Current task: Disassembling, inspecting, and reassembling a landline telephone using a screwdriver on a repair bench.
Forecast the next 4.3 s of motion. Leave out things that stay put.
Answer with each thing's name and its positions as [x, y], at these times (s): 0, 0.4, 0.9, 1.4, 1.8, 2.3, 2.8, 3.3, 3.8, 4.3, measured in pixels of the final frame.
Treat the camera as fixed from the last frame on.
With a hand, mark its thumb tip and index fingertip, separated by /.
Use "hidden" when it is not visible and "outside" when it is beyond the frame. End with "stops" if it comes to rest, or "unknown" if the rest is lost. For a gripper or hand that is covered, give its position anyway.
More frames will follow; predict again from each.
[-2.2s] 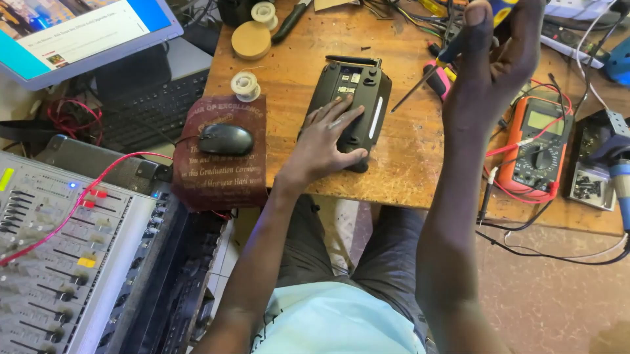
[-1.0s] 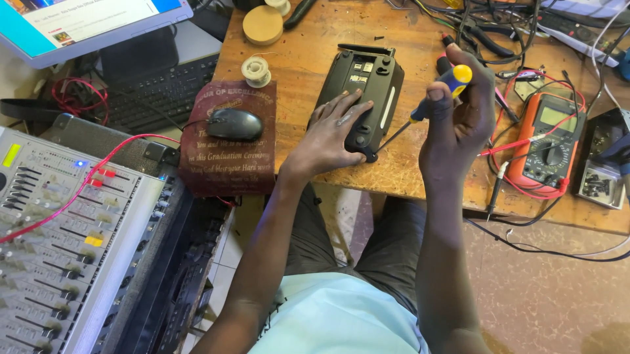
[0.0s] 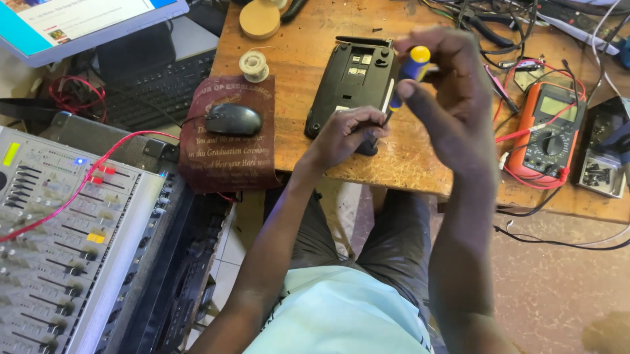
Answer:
blue and yellow screwdriver: [398, 100] [395, 104] [398, 105] [397, 107] [403, 105] [397, 115] [393, 115] [408, 69] [390, 19] outside
left hand: [384, 133]/[389, 125] [388, 138]/[381, 129] [385, 137]/[382, 130] [385, 137]/[381, 131] [390, 143]/[383, 131] [385, 139]/[384, 135] [385, 145]/[384, 137] [360, 110]/[374, 94] [352, 81]/[349, 63] [353, 73]/[334, 53]
right hand: [398, 85]/[412, 48] [382, 74]/[408, 67] [392, 83]/[397, 61] [408, 90]/[418, 57] [381, 86]/[435, 73] [380, 89]/[422, 74] [401, 93]/[412, 69] [444, 20]/[470, 11] outside/[411, 0] outside

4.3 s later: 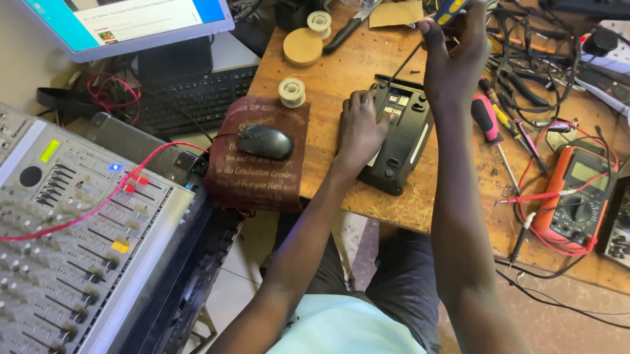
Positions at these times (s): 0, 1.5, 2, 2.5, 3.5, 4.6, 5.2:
blue and yellow screwdriver: [429, 29] hidden [502, 53] [508, 60] [486, 56] [490, 59] [489, 64]
left hand: [391, 113]/[374, 91] [397, 58]/[405, 46] [431, 106]/[445, 92] [431, 108]/[442, 95] [466, 99]/[456, 96] [455, 93]/[462, 93] [461, 98]/[452, 95]

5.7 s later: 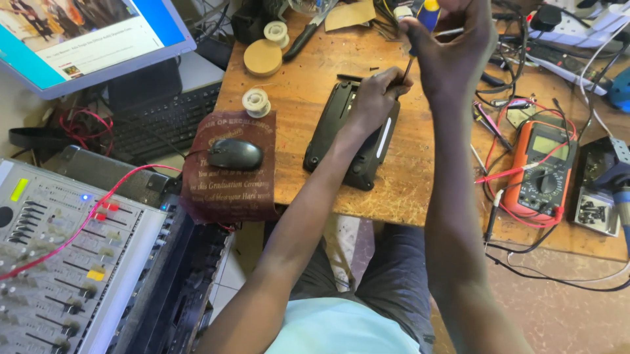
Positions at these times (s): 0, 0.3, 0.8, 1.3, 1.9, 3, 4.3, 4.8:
black landline telephone: [350, 134] [350, 134] [350, 134] [350, 134] [350, 134] [353, 137] [358, 125] [361, 105]
blue and yellow screwdriver: [415, 47] [415, 51] [412, 46] [412, 50] [459, 75] [404, 181] [411, 194] [403, 190]
left hand: [409, 87]/[411, 86] [406, 89]/[412, 88] [398, 93]/[411, 89] [397, 93]/[412, 88] [383, 92]/[393, 75] [353, 164]/[333, 131] [345, 123]/[324, 94] [358, 113]/[344, 57]
right hand: [401, 11]/[441, 15] [413, 10]/[439, 2] [398, 9]/[439, 17] [404, 18]/[424, 10] [474, 16]/[506, 19] [368, 137]/[396, 121] [387, 150]/[395, 140] [379, 150]/[383, 137]

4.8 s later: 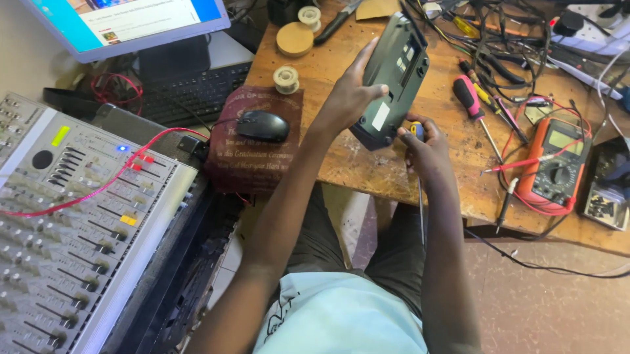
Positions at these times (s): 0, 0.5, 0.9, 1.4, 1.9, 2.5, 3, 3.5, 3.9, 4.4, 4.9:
black landline telephone: [391, 82] [417, 95] [408, 114] [389, 117] [383, 119] [390, 114] [394, 113] [392, 116] [391, 115] [386, 115] [392, 110]
blue and yellow screwdriver: [419, 171] [414, 172] [422, 174] [427, 194] [450, 169] [450, 168] [452, 168] [460, 166] [458, 144] [446, 175] hidden
left hand: [386, 90]/[376, 38] [410, 116]/[436, 95] [397, 139]/[428, 123] [377, 160]/[393, 145] [372, 164]/[384, 150] [342, 123]/[338, 92] [340, 119]/[338, 88] [341, 121]/[339, 91] [339, 121]/[338, 91] [340, 117]/[332, 93] [336, 111]/[332, 85]
right hand: [400, 131]/[404, 120] [406, 131]/[406, 122] [437, 124]/[421, 128] [420, 150]/[420, 157] [433, 151]/[438, 162] [433, 141]/[447, 149] [449, 124]/[461, 114] [477, 121]/[483, 125] [460, 96]/[470, 89] [444, 116]/[447, 100] [444, 116]/[456, 101]

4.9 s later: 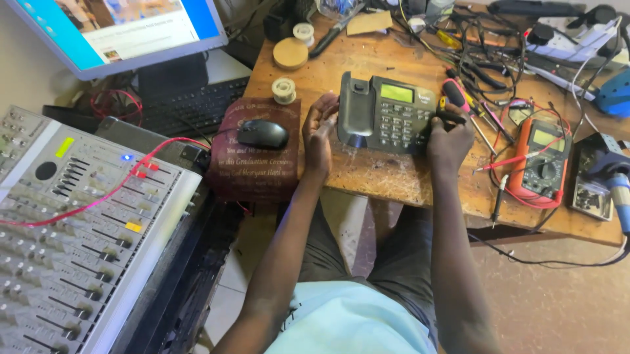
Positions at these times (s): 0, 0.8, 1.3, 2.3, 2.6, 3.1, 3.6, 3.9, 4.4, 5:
black landline telephone: [388, 114] [396, 105] [399, 108] [387, 112] [390, 111] [404, 113] [401, 94] [403, 92] [401, 106] [383, 115]
left hand: [335, 117]/[331, 92] [359, 113]/[350, 89] [358, 121]/[352, 92] [336, 103]/[334, 90] [339, 102]/[338, 91] [360, 116]/[371, 134] [337, 99]/[362, 128] [338, 106]/[363, 126] [383, 106]/[385, 109] [379, 126]/[369, 112]
right hand: [436, 120]/[446, 105] [438, 110]/[456, 102] [434, 105]/[461, 95] [446, 105]/[460, 86] [449, 101]/[460, 85] [476, 79]/[460, 83] [477, 78]/[458, 74] [478, 73]/[464, 66] [446, 44]/[438, 58] [387, 110]/[417, 88]

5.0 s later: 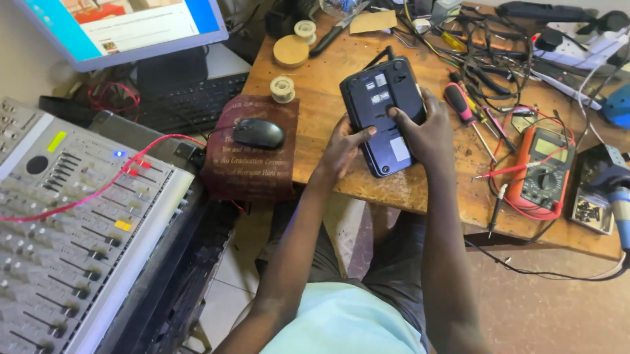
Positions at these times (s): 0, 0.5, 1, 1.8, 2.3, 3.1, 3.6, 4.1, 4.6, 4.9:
black landline telephone: [386, 117] [386, 121] [385, 127] [378, 133] stops
blue and yellow screwdriver: [455, 161] [455, 161] [455, 161] [455, 161] [459, 139] [458, 131] [488, 112] [494, 118] [545, 134] [582, 137]
left hand: [381, 128]/[371, 114] [364, 119]/[347, 104] [343, 94]/[324, 83] [340, 126]/[325, 104] [339, 126]/[324, 107] [344, 129]/[352, 116] [434, 145]/[439, 132] [436, 150]/[442, 142] [432, 153]/[434, 149] [435, 156]/[440, 149]
right hand: [390, 112]/[422, 90] [393, 110]/[410, 89] [385, 118]/[395, 90] [374, 119]/[376, 95] [439, 125]/[448, 113] [445, 130]/[445, 116] [448, 109]/[467, 92] [444, 115]/[462, 100] [456, 118]/[476, 79] [481, 99]/[497, 67]

